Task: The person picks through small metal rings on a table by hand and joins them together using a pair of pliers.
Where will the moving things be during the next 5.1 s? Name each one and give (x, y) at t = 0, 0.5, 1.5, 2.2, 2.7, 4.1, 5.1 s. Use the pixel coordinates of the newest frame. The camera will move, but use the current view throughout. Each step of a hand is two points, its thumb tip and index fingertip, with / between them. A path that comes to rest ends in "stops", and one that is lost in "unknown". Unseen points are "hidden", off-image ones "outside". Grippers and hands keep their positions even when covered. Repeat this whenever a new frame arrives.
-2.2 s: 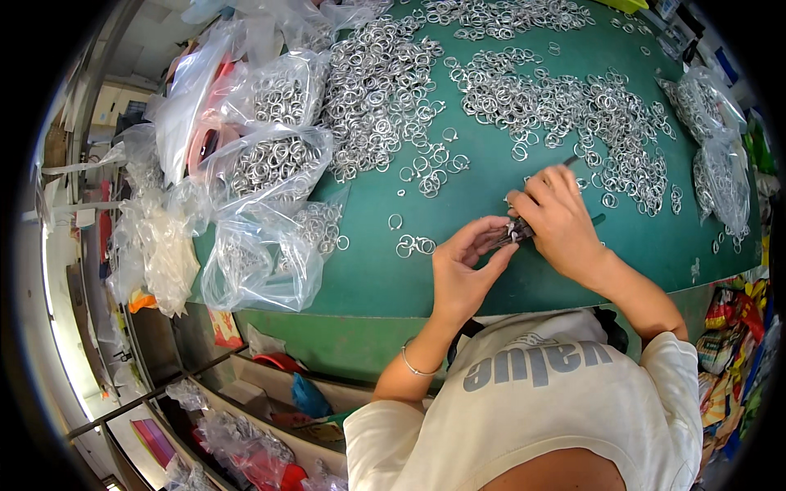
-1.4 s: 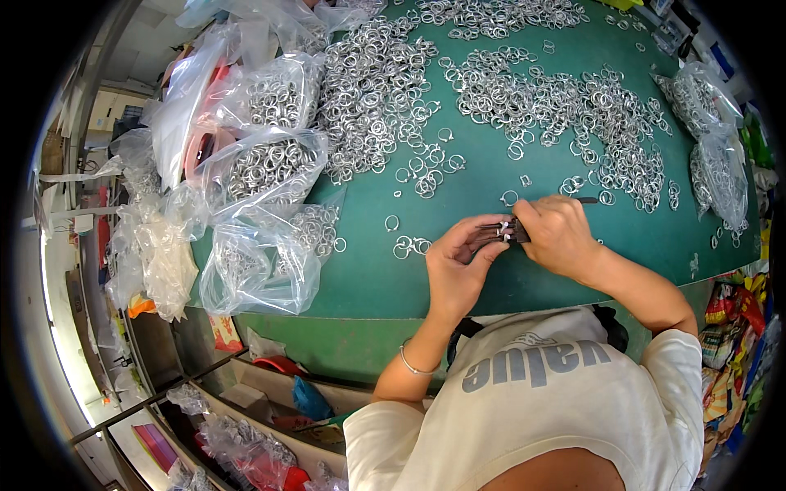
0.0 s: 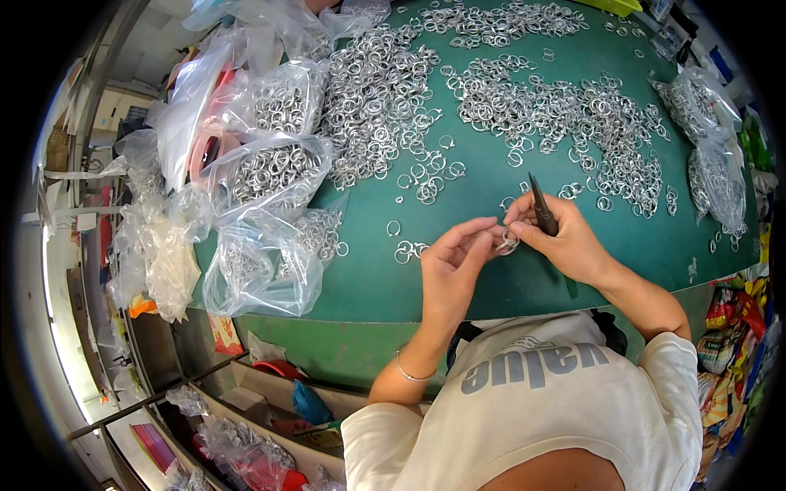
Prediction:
needle-nose pliers: (547, 222) (514, 224) (529, 183) (534, 205) (527, 227) (528, 228) (531, 219)
linked silver rings: (427, 191) (427, 191) (481, 191) (486, 216) (465, 206) (512, 231) (501, 228)
left hand: (493, 242)/(494, 222) (435, 233)/(435, 220) (480, 205)/(481, 190) (490, 229)/(479, 211) (464, 213)/(463, 202) (513, 247)/(507, 214) (507, 246)/(502, 214)
right hand: (512, 225)/(508, 222) (501, 228)/(503, 223) (496, 191)/(500, 198) (499, 206)/(509, 214) (502, 231)/(522, 226) (520, 220)/(523, 214) (507, 213)/(502, 237)

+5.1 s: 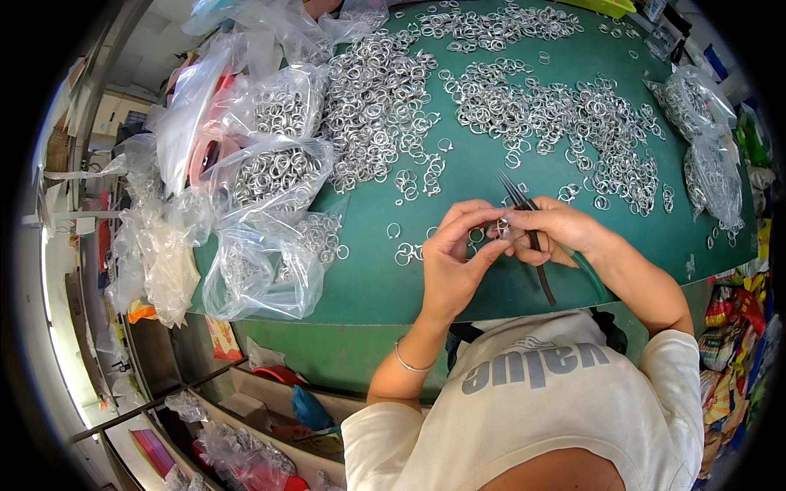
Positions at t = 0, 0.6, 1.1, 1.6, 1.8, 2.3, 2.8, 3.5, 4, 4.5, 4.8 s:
needle-nose pliers: (531, 218) (535, 234) (530, 216) (512, 227) (502, 230) (473, 143) (487, 168) (488, 196) (507, 197) (508, 212) (510, 216)
linked silver rings: (502, 227) (496, 233) (487, 231) (482, 238) (478, 240) hidden hidden hidden hidden hidden hidden
cluster of silver rings: (407, 183) (407, 183) (407, 183) (407, 183) (407, 183) (407, 183) (402, 200) (442, 210) (462, 210) (472, 233) (467, 233)
left hand: (508, 245)/(503, 213) (488, 240)/(488, 226) (481, 234)/(481, 221) (485, 244)/(485, 231) (480, 248)/(481, 239) (413, 212)/(405, 190) (394, 194)/(396, 189) (427, 205)/(437, 199) (452, 217)/(452, 204) stops
right hand: (507, 213)/(503, 237) (507, 237)/(510, 227) (508, 216)/(506, 212) (482, 232)/(492, 245) (475, 235)/(488, 251) (470, 148)/(464, 137) (478, 181)/(475, 168) (462, 209)/(462, 203) (473, 205)/(477, 206) (483, 217)/(480, 226) (478, 225)/(478, 232)

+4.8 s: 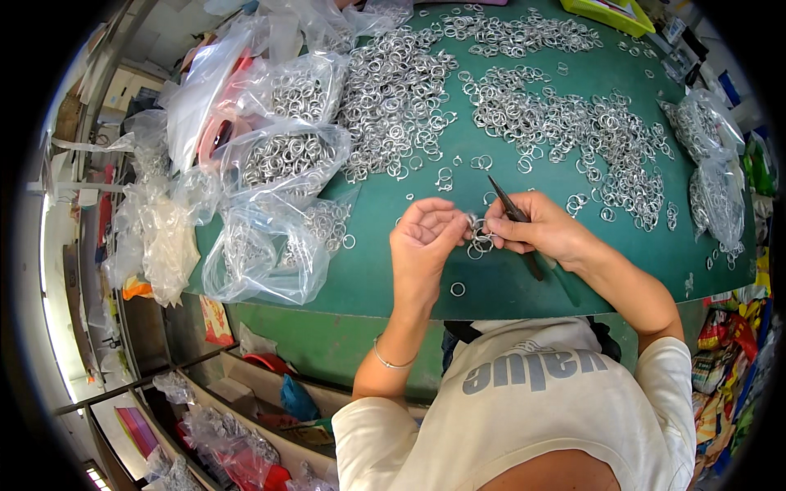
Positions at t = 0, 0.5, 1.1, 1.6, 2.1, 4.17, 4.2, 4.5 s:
needle-nose pliers: (519, 218) (525, 215) (508, 228) (502, 233) (512, 237) (533, 219) (528, 220) (519, 223)
cluster of silver rings: (478, 231) (479, 219) (457, 210) (461, 208) (494, 231) (481, 236) (484, 236) (482, 242)
left hand: (463, 218)/(461, 204) (472, 230)/(468, 206) (459, 212)/(448, 193) (462, 215)/(455, 201) (499, 240)/(490, 220) (496, 255)/(485, 220) (500, 257)/(489, 220) (496, 262)/(489, 228)
right hand: (488, 224)/(486, 231) (486, 220)/(479, 207) (496, 245)/(497, 222) (496, 245)/(500, 216) (511, 252)/(508, 225) (510, 220)/(506, 236) (506, 219)/(500, 240) (494, 227)/(491, 242)

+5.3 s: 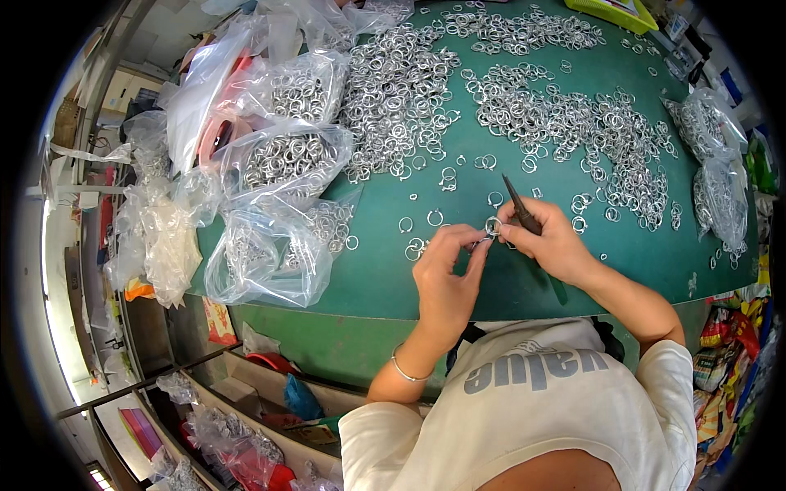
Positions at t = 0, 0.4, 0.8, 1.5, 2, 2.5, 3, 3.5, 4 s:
needle-nose pliers: (529, 222) (520, 252) (526, 252) (536, 263) (543, 271) (545, 288) (514, 218) (515, 235) (526, 240)
cluster of silver rings: (490, 231) (490, 239) (495, 242) (495, 254) (497, 266) (502, 291) (467, 250) (474, 249) (487, 256)
left hand: (487, 243)/(482, 234) (484, 250)/(486, 236) (487, 251)/(489, 236) (486, 254)/(493, 250) (492, 257)/(498, 261) (489, 283)/(498, 288) (462, 250)/(471, 242) (469, 253)/(474, 242) (475, 266)/(474, 257)
right hand: (500, 230)/(499, 229) (504, 256)/(505, 239) (508, 263)/(505, 243) (520, 261)/(509, 249) (524, 268)/(516, 258) (524, 289)/(512, 279) (489, 227)/(486, 226) (490, 253)/(491, 251) (488, 244)/(494, 243)

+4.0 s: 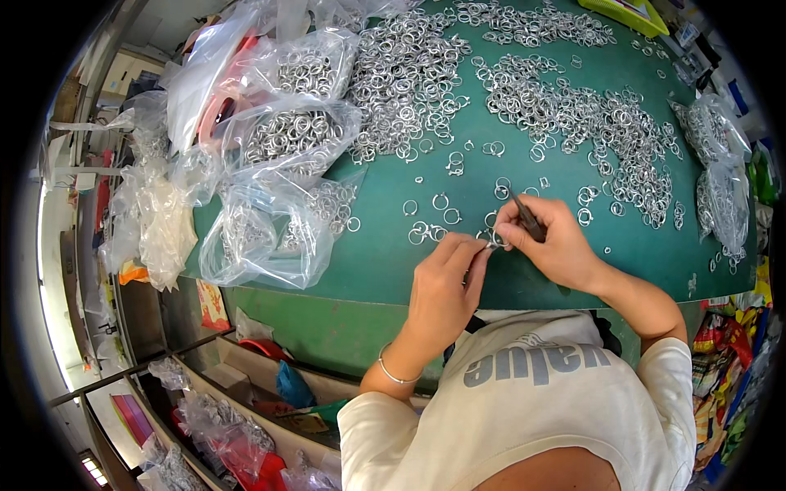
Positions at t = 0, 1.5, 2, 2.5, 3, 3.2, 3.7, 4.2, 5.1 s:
needle-nose pliers: (534, 227) (541, 233) (544, 195) (502, 150) (529, 193) (537, 198) (546, 202) (532, 213) (521, 238)
linked silver rings: (456, 163) (456, 163) (456, 163) (461, 165) (486, 206) (496, 209) (503, 211) (494, 210) (508, 235)
left hand: (481, 252)/(481, 243) (475, 242)/(474, 240) (446, 212)/(438, 196) (461, 184)/(453, 164) (467, 202)/(479, 195) (475, 207)/(488, 204) (497, 224)/(498, 203) (488, 223)/(490, 207) (505, 250)/(504, 223)
right hand: (496, 230)/(501, 229) (508, 236)/(508, 232) (520, 196)/(528, 200) (479, 157)/(480, 162) (495, 207)/(498, 208) (504, 208)/(505, 206) (511, 205)/(512, 210) (503, 215)/(502, 228) (510, 243)/(507, 216)

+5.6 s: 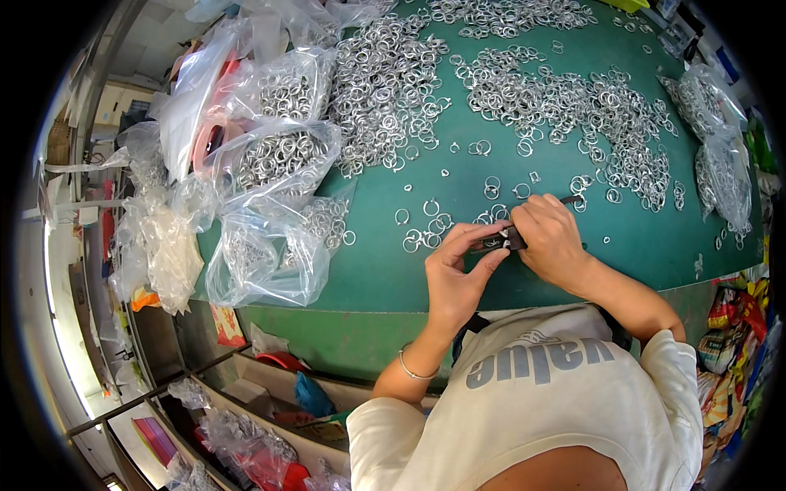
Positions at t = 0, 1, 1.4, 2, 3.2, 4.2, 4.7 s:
needle-nose pliers: (519, 237) (530, 211) (535, 212) (544, 222) (556, 241) (530, 202) (511, 136)
linked silver rings: (505, 238) (497, 235) (508, 251) (510, 254) (508, 245) hidden hidden
pair of silver rings: (479, 147) (479, 147) (479, 147) (479, 147) (479, 147) (479, 147) (486, 165)
left hand: (502, 253)/(498, 225) (496, 253)/(496, 224) (508, 270)/(512, 240) (504, 271)/(507, 242) (498, 250)/(503, 255) (456, 228)/(444, 224) (472, 154)/(467, 145)
right hand: (518, 230)/(522, 226) (502, 215)/(496, 229) (509, 222)/(504, 235) (514, 245)/(509, 241) (521, 250)/(513, 236) (516, 197)/(514, 190) (497, 141)/(500, 136)

